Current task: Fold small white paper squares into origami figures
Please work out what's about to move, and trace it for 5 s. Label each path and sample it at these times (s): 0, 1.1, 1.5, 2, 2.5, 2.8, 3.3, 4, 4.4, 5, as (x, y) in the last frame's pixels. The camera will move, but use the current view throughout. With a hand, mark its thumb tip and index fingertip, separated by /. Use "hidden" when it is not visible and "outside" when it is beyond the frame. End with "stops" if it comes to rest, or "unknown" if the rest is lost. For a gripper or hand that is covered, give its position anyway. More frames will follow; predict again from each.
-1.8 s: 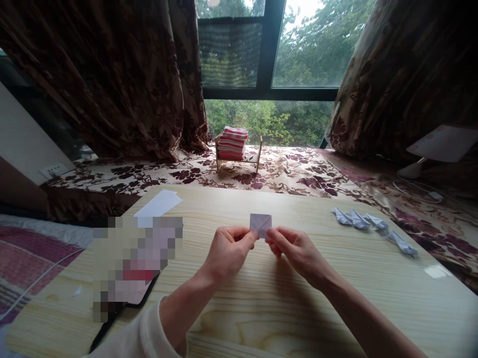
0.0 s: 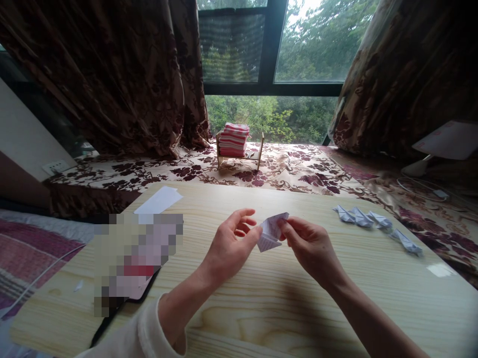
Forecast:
small white origami paper: (272, 231) (258, 232) (259, 227) (252, 218) (251, 218) (253, 222) (250, 225) (261, 239) (264, 252) (259, 257)
left hand: (259, 230)/(258, 215) (261, 226)/(264, 228) (261, 229)/(265, 238) (254, 221)/(256, 229) (253, 220)/(255, 228) (256, 223)/(261, 232) (248, 217)/(253, 224) (261, 228)/(269, 237) (259, 226)/(265, 231) (252, 235)/(253, 234)
right hand: (279, 222)/(276, 235) (264, 238)/(257, 231) (268, 231)/(265, 232) (266, 241)/(260, 240) (252, 255)/(244, 256) (260, 244)/(255, 231) (268, 247)/(258, 245) (273, 224)/(270, 227) (268, 231)/(267, 236) (264, 239)/(267, 249)

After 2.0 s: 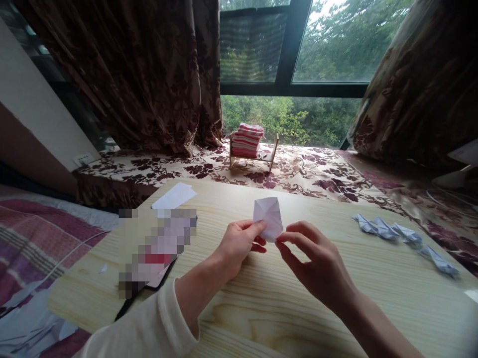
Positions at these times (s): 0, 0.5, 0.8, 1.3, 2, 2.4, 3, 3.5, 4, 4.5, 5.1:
small white origami paper: (268, 219) (267, 218) (269, 223) (265, 225) (276, 241) (279, 254) (273, 259) (272, 261) (277, 266) (280, 271) (279, 272)
left hand: (270, 222)/(272, 230) (269, 221)/(270, 229) (272, 224)/(277, 234) (264, 217)/(269, 225) (278, 229)/(285, 239) (275, 228)/(280, 234) (266, 236)/(267, 235) (263, 241)/(260, 248) (263, 245)/(260, 251) (270, 251)/(267, 251) (263, 248)/(262, 253)
right hand: (283, 244)/(276, 242) (267, 256)/(260, 256) (276, 246)/(270, 232) (284, 249)/(273, 247) (290, 227)/(286, 230) (284, 234)/(283, 239) (278, 242)/(281, 252) (279, 248)/(284, 257) (279, 247)/(282, 256) (279, 251)/(284, 259) (284, 253)/(284, 259)

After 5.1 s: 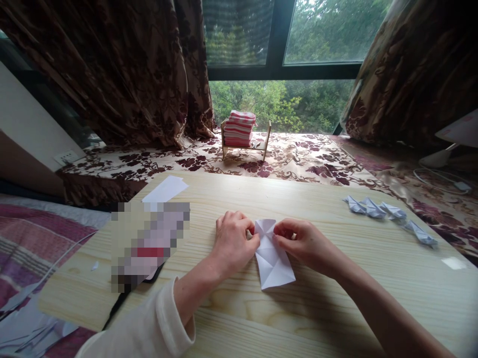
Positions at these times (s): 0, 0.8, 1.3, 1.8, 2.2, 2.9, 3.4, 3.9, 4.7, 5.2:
small white origami paper: (272, 256) (276, 263) (275, 267) (276, 270) (264, 265) (263, 275) (265, 272) (266, 273) (269, 272) (267, 268)
left hand: (256, 234)/(255, 240) (262, 246)/(263, 246) (262, 251)/(265, 251) (262, 253)/(263, 257) (259, 247)/(260, 253) (254, 258)/(259, 256) (255, 256)/(260, 259) (259, 258)/(261, 259) (260, 256)/(261, 263) (256, 254)/(257, 259)
right hand: (277, 238)/(277, 243) (275, 242)/(283, 249) (277, 250)/(279, 255) (276, 253)/(279, 257) (274, 247)/(266, 225) (276, 249)/(267, 256) (270, 248)/(269, 255) (267, 247)/(270, 256) (287, 253)/(292, 264) (274, 257)/(275, 259)

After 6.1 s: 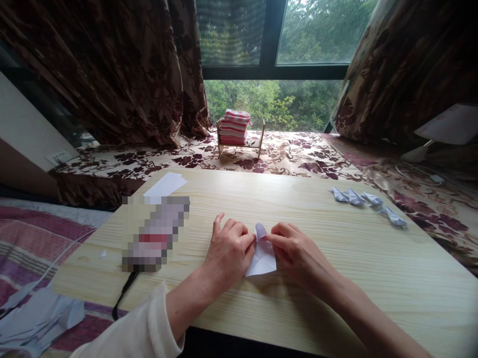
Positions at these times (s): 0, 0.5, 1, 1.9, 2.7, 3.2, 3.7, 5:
right hand: (273, 243)/(261, 246) (280, 247)/(257, 242) (283, 247)/(257, 242) (284, 248)/(258, 243) (283, 248)/(264, 249) (275, 241)/(261, 243) (275, 241)/(255, 239) (287, 249)/(262, 246)

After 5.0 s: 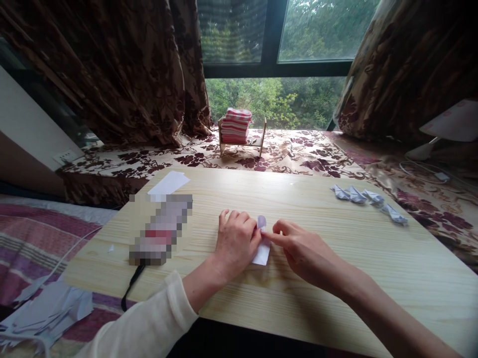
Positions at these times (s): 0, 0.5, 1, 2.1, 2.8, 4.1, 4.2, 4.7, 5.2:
small white origami paper: (262, 243) (262, 244) (262, 244) (265, 245) (270, 249) (265, 238) stops
left hand: (259, 229)/(256, 233) (260, 230)/(256, 232) (259, 229)/(257, 234) (255, 241)/(257, 243) (260, 251)/(262, 243) (262, 233)/(261, 237) stops
right hand: (287, 245)/(262, 242) (289, 244)/(264, 243) (284, 237)/(266, 231) (280, 238)/(269, 242) (272, 235)/(273, 245) (282, 232)/(267, 225) (279, 234)/(266, 229) (274, 239)/(262, 237) (264, 227)/(270, 230)

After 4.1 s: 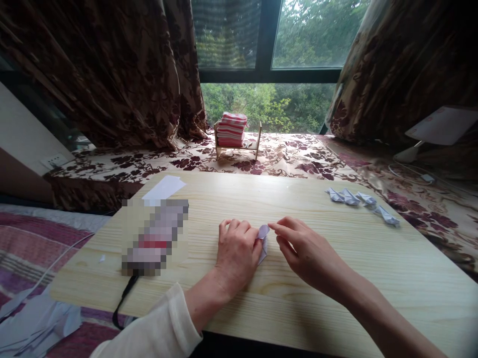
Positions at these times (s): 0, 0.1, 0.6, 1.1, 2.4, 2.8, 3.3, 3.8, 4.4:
small white origami paper: (263, 243) (262, 243) (261, 242) (262, 240) (258, 236) (257, 237) (259, 237) (255, 251) (262, 261)
left hand: (260, 237)/(259, 242) (259, 238)/(258, 242) (258, 238)/(257, 242) (258, 239)/(258, 241) (255, 235)/(257, 239) (253, 235)/(256, 234) (255, 237)/(257, 236) (249, 236)/(256, 236) (256, 243)/(253, 243)
right hand: (280, 237)/(265, 230) (277, 238)/(264, 234) (273, 244)/(260, 242) (262, 232)/(268, 235) (264, 231)/(258, 236) (264, 235)/(255, 235) (265, 239)/(255, 236) (268, 244)/(257, 241) (269, 242)/(264, 240)

